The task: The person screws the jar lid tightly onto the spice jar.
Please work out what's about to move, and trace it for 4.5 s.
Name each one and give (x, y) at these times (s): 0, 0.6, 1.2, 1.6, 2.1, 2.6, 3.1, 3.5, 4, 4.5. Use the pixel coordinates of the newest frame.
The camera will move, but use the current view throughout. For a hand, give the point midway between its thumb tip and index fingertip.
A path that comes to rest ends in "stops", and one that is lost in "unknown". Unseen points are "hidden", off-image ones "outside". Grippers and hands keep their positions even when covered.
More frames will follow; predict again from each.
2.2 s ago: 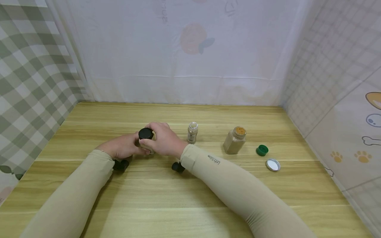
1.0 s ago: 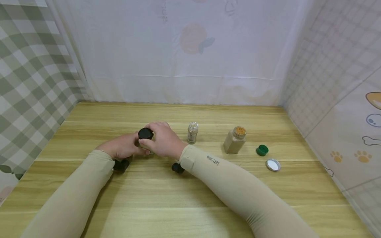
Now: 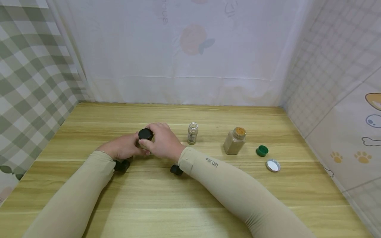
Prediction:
left hand: (154, 149) (154, 149) (155, 148) (154, 146) (154, 149) (153, 150) (153, 151) (153, 151) (153, 141) (155, 115)
right hand: (144, 138) (144, 137) (147, 134) (154, 128) (165, 124) (195, 115) (248, 106) (264, 119) (268, 134) (267, 140)

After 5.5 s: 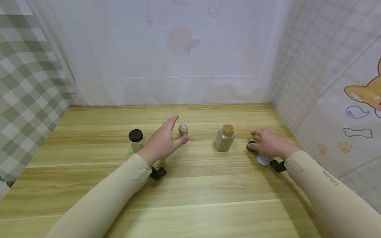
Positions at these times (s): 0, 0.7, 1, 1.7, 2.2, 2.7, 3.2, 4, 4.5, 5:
green jar cap: (251, 146) (251, 146) (252, 145) (252, 146) (252, 144) (252, 137) (248, 124) (224, 114) (208, 116) (199, 120)
left hand: (187, 126) (187, 130) (189, 134) stops
right hand: (254, 140) (254, 142) (255, 145) (256, 148) (256, 147) (256, 140) (251, 128) (228, 118) (213, 121) (204, 124)

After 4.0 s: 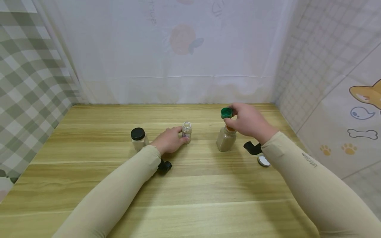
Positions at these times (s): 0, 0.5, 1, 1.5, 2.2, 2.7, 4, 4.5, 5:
green jar cap: (227, 113) (211, 116) (202, 119) (197, 121) (195, 124) (195, 125) (193, 122) stops
right hand: (230, 118) (215, 120) (206, 123) (203, 126) (202, 129) (203, 130) (197, 124) (195, 124) (193, 126)

